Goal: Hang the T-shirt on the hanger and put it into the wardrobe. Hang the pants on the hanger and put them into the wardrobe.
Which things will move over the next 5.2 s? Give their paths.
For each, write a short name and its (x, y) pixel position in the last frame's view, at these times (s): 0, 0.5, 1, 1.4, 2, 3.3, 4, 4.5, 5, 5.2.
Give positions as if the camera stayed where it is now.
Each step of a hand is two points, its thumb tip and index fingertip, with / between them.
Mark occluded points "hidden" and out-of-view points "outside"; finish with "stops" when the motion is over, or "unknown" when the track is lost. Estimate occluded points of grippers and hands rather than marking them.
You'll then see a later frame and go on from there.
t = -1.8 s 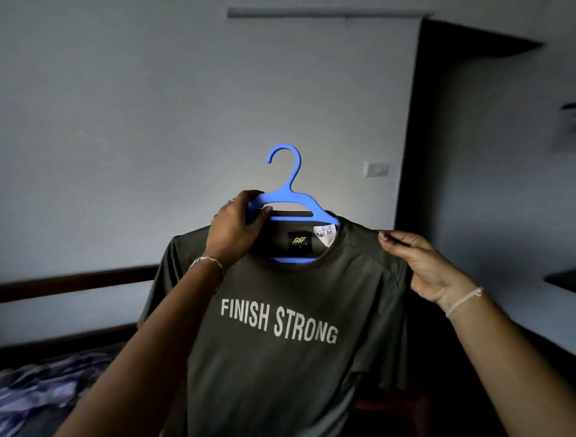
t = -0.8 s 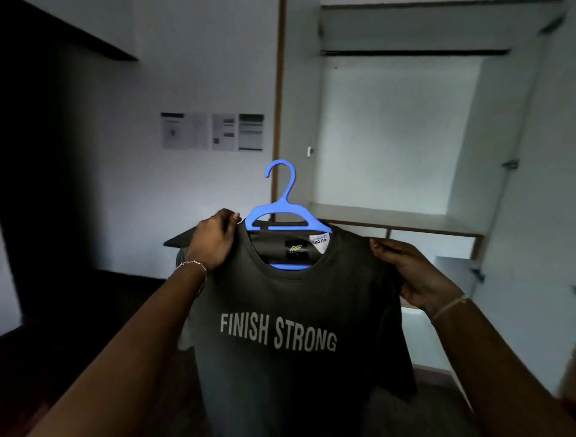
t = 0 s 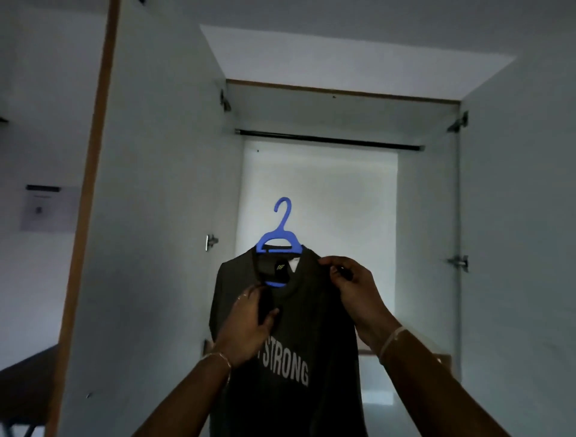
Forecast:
dark olive printed T-shirt: (286, 351) (272, 242) (261, 208) (267, 193) (267, 198) hidden hidden hidden hidden hidden
blue plastic hanger: (279, 236) (274, 171) (260, 161) (262, 153) (263, 158) hidden hidden hidden hidden hidden
left hand: (278, 308)/(271, 282) (284, 229)/(278, 218) (266, 204)/(266, 202) (268, 189)/(266, 188) (266, 196)/(267, 196) outside unknown
right hand: (332, 269)/(319, 262) (291, 191)/(286, 187) (267, 173)/(265, 167) (265, 161)/(266, 155) (265, 166)/(266, 157) outside/(68, 390) unknown

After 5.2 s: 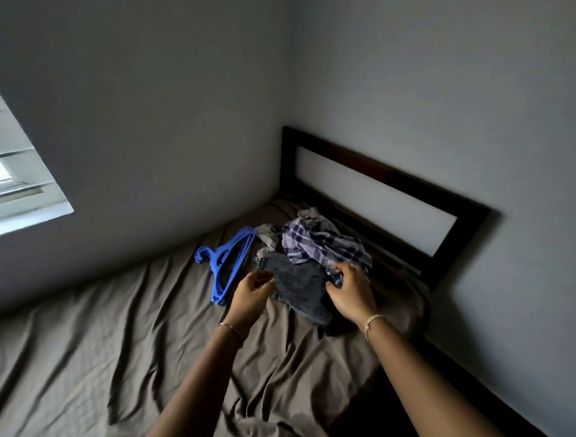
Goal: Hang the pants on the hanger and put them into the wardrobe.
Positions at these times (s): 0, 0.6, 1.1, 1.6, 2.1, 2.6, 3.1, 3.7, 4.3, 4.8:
purple plaid shirt: (324, 245) (314, 222) (312, 218) (313, 207) (313, 200) (323, 158) (331, 156) (347, 148) stops
dark grey jeans: (301, 288) (301, 288) (301, 288) (301, 288) (301, 288) (301, 288) (301, 288) (309, 287) (303, 220) (301, 142)
left hand: (273, 279)/(273, 274) (294, 229)/(294, 227) (293, 241)/(293, 241) (305, 226)/(302, 240) (290, 240)/(290, 234) (315, 200)/(316, 199) (310, 190)/(318, 196) (285, 239)/(289, 239) (292, 288)/(285, 280) (309, 191)/(265, 179)
right hand: (327, 286)/(332, 272) (298, 218)/(315, 225) (310, 237)/(304, 235) (310, 251)/(296, 241) (302, 256)/(307, 228) (328, 210)/(329, 200) (304, 253)/(308, 255) (320, 280)/(317, 273) (315, 208)/(306, 213) (331, 60)/(321, 56)

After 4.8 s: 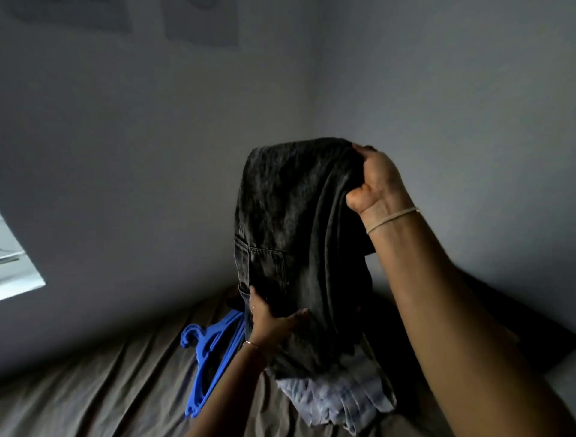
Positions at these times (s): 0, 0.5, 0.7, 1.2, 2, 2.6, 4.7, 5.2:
dark grey jeans: (301, 252) (303, 250) (314, 261) (329, 334) (400, 308) outside outside outside
left hand: (311, 309)/(257, 279) (297, 298)/(301, 296) (302, 279)/(295, 275) (303, 212)/(319, 218) (360, 121)/(375, 111) (336, 181)/(344, 177) outside unknown
right hand: (346, 149)/(332, 147) (339, 138)/(320, 133) (355, 141)/(339, 141) (368, 286)/(373, 288) (329, 327)/(399, 303) outside/(547, 206) outside unknown

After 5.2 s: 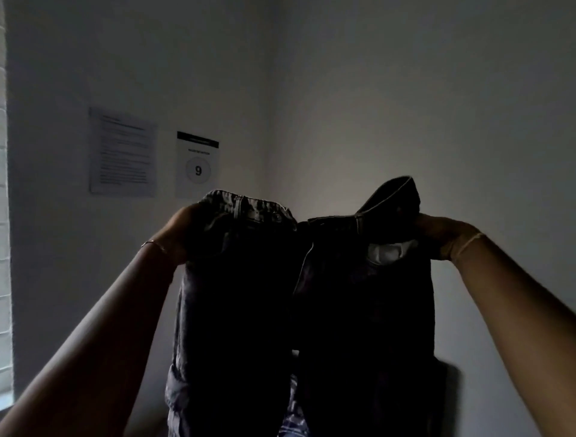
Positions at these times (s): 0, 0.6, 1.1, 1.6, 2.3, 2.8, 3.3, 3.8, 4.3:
dark grey jeans: (306, 313) (312, 302) (308, 286) (297, 282) (286, 297) (286, 276) (273, 284) (268, 286) (255, 300)

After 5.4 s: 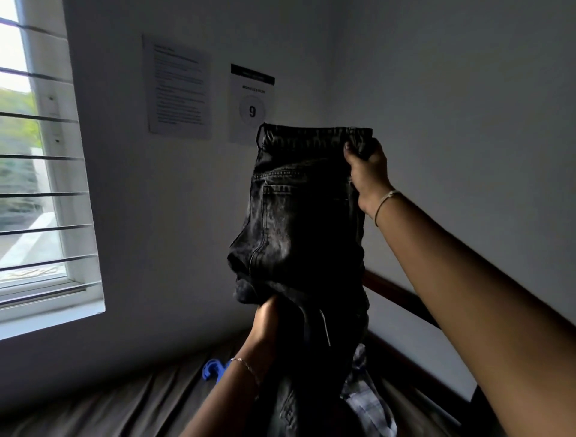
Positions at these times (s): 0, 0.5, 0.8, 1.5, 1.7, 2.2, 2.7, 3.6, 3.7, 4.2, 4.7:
dark grey jeans: (306, 279) (283, 318) (298, 351) (286, 382) (283, 378) (247, 397) outside outside outside outside (153, 419)
left hand: (288, 299)/(297, 304) (260, 239)/(273, 250) (288, 255)/(303, 263) (274, 273)/(278, 285) (263, 271)/(269, 275) (240, 308)/(241, 296) (81, 348)/(84, 350) outside outside outside (80, 379)/(96, 365)
right hand: (344, 146)/(348, 146) (336, 250)/(335, 251) (343, 302)/(340, 311) (341, 295)/(332, 292) (342, 293)/(334, 298) (308, 312)/(303, 321) (232, 347)/(245, 337) (123, 333)/(93, 336) (110, 345)/(89, 348) (38, 399)/(36, 380) (184, 338)/(190, 315)

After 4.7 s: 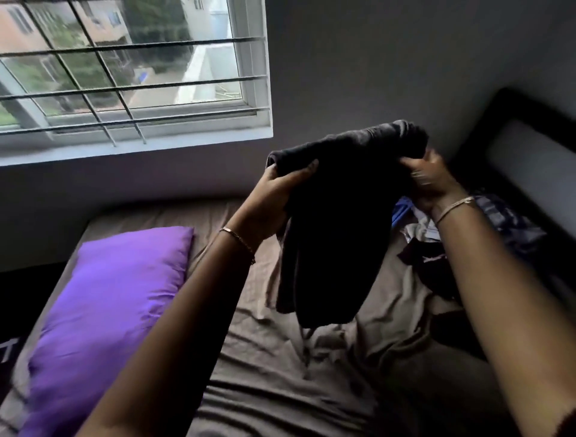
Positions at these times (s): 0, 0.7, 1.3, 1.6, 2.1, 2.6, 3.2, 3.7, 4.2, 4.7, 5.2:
dark grey jeans: (342, 225) (293, 249) (213, 304) (224, 301) (233, 299) (233, 299) (233, 299) (233, 299) (233, 299) (233, 299) (246, 300)
blue plastic hanger: hidden hidden hidden hidden (376, 221) (376, 221) (375, 226) (359, 229) (265, 253) (138, 305) (124, 321)
left hand: (314, 173)/(324, 164) (263, 256)/(265, 248) (159, 323)/(162, 320) (164, 334)/(163, 335) (218, 325)/(219, 326) (308, 272)/(312, 271) (338, 264)/(342, 262) (358, 244)/(353, 250) (275, 268)/(275, 260) (139, 326)/(136, 315) (122, 351)/(119, 343)
right hand: (385, 164)/(389, 143) (277, 203)/(265, 186) (170, 273)/(165, 262) (175, 292)/(178, 266) (249, 295)/(252, 271) (333, 275)/(335, 261) (362, 257)/(368, 255) (367, 259)/(368, 255) (295, 294)/(293, 289) (173, 335)/(171, 330) (131, 336)/(164, 317)

